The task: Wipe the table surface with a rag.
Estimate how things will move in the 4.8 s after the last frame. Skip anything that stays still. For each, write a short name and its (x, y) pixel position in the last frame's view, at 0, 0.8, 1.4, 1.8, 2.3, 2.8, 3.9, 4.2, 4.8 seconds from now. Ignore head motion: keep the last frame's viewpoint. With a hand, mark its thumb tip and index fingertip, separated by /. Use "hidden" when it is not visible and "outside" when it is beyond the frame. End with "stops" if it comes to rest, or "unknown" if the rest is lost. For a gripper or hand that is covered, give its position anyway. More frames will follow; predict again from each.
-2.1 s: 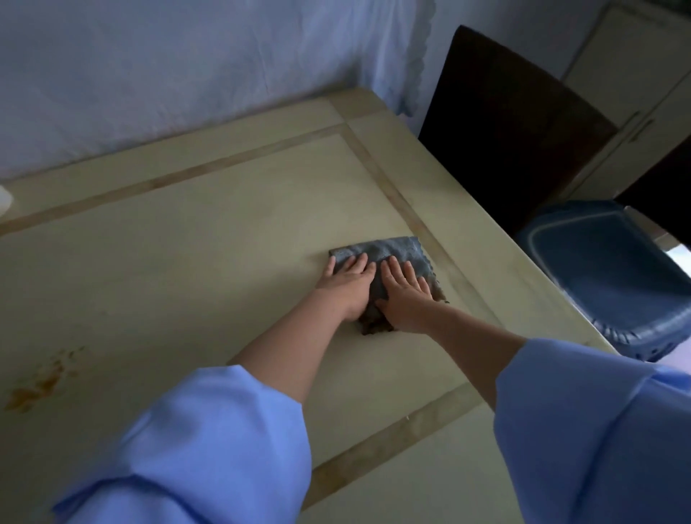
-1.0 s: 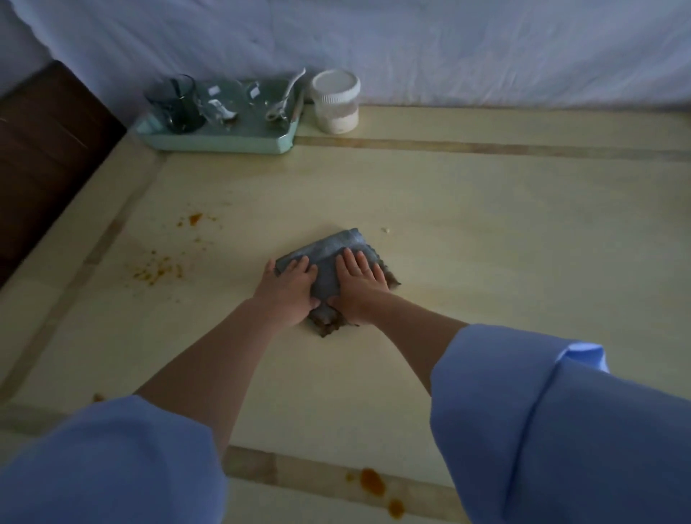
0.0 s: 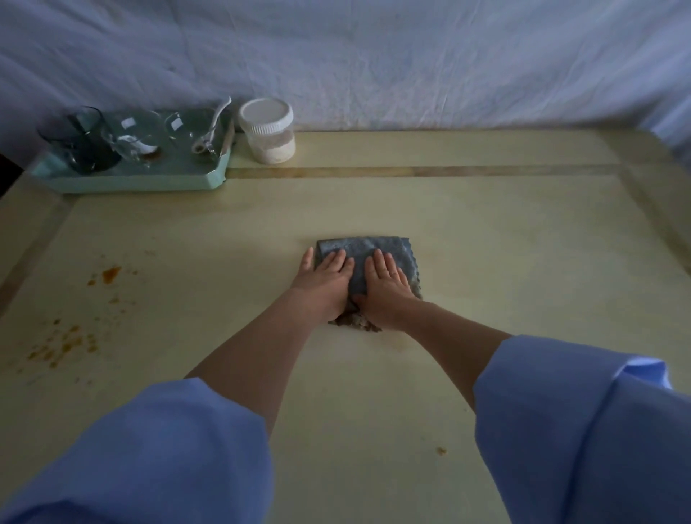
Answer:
gray folded rag: (365, 281) (283, 249) (415, 266) (313, 274) (186, 245) (112, 258) (159, 260) (172, 223) (44, 277)
left hand: (352, 289)/(350, 251) (270, 262)/(266, 228) (404, 276)/(401, 240) (300, 284)/(295, 248) (161, 248)/(165, 222) (80, 267)/(89, 238) (130, 273)/(142, 241) (141, 232)/(157, 205) (8, 296)/(26, 262)
right hand: (350, 293)/(371, 253) (266, 261)/(288, 224) (408, 279)/(423, 244) (302, 288)/(317, 247) (172, 257)/(188, 219) (98, 273)/(114, 233) (161, 270)/(178, 232) (174, 231)/(191, 199) (40, 292)/(46, 254)

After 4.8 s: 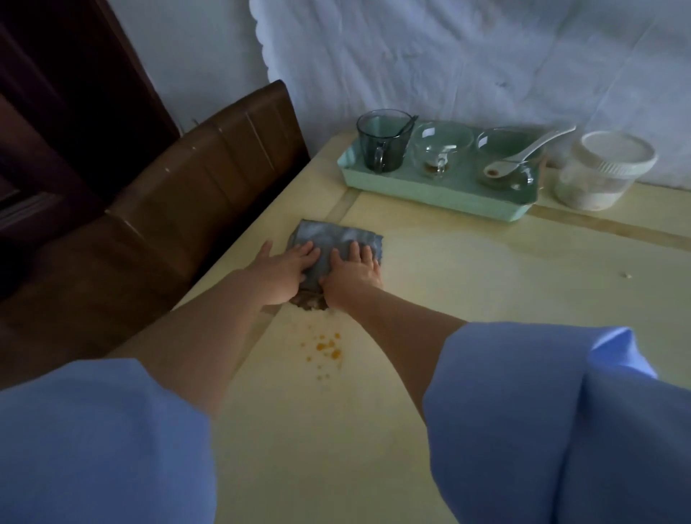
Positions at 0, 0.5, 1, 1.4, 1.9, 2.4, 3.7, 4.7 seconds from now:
gray folded rag: (329, 263) (290, 342) (306, 439) (276, 376) (197, 403) outside outside outside
left hand: (300, 271)/(317, 243) (255, 358)/(278, 318) (263, 465)/(294, 409) (235, 399)/(264, 352) (150, 432)/(183, 383) outside outside outside
right hand: (327, 277)/(336, 241) (286, 371)/(302, 318) (301, 492)/(327, 409) (262, 401)/(290, 346) (184, 435)/(213, 377) outside outside outside

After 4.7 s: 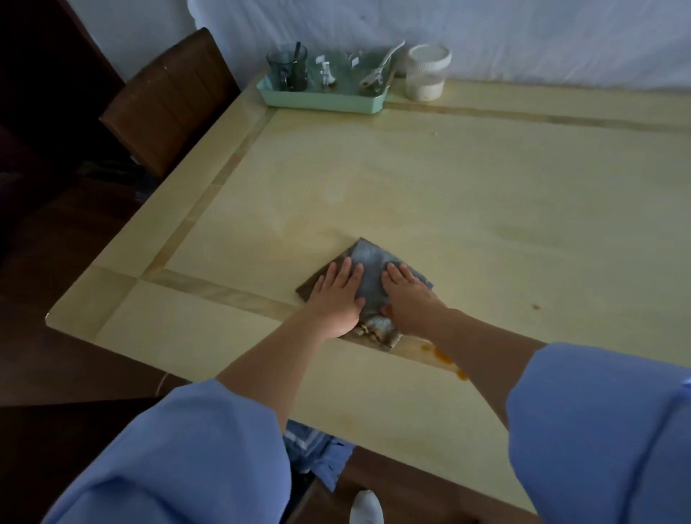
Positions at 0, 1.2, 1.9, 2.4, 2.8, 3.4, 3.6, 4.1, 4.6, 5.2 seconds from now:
gray folded rag: (366, 292) (529, 393) (501, 318) (561, 273) (447, 244) (492, 243) (584, 266) (591, 267) (514, 173) (449, 132)
left hand: (363, 294)/(358, 261) (531, 408)/(511, 356) (498, 321)/(485, 282) (565, 278)/(570, 248) (442, 254)/(440, 214) (494, 261)/(490, 218) (587, 278)/(588, 238) (591, 268)/(582, 234) (512, 179)/(511, 147) (449, 135)/(449, 104)
right hand: (378, 302)/(384, 263) (545, 425)/(553, 367) (509, 324)/(526, 294) (571, 278)/(593, 257) (447, 244)/(458, 219) (502, 247)/(504, 218) (597, 271)/(602, 241) (597, 266)/(605, 239) (516, 170)/(525, 150) (458, 120)/(443, 115)

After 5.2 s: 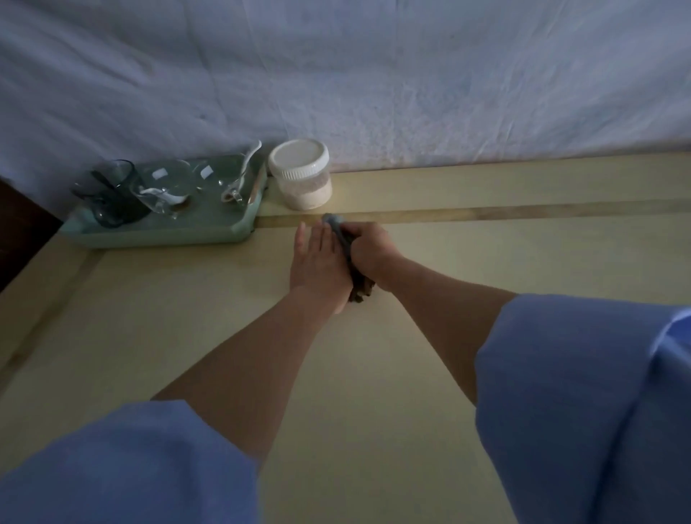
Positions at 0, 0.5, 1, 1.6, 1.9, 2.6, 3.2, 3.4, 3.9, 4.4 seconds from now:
gray folded rag: (348, 259) (333, 267) (437, 307) outside outside outside outside hidden outside hidden
left hand: (348, 265)/(338, 221) (323, 285)/(316, 240) (431, 322)/(415, 276) outside/(586, 487) outside outside outside unknown
right hand: (355, 243)/(335, 235) (318, 286)/(322, 240) (436, 325)/(438, 274) outside/(643, 496) outside outside unknown

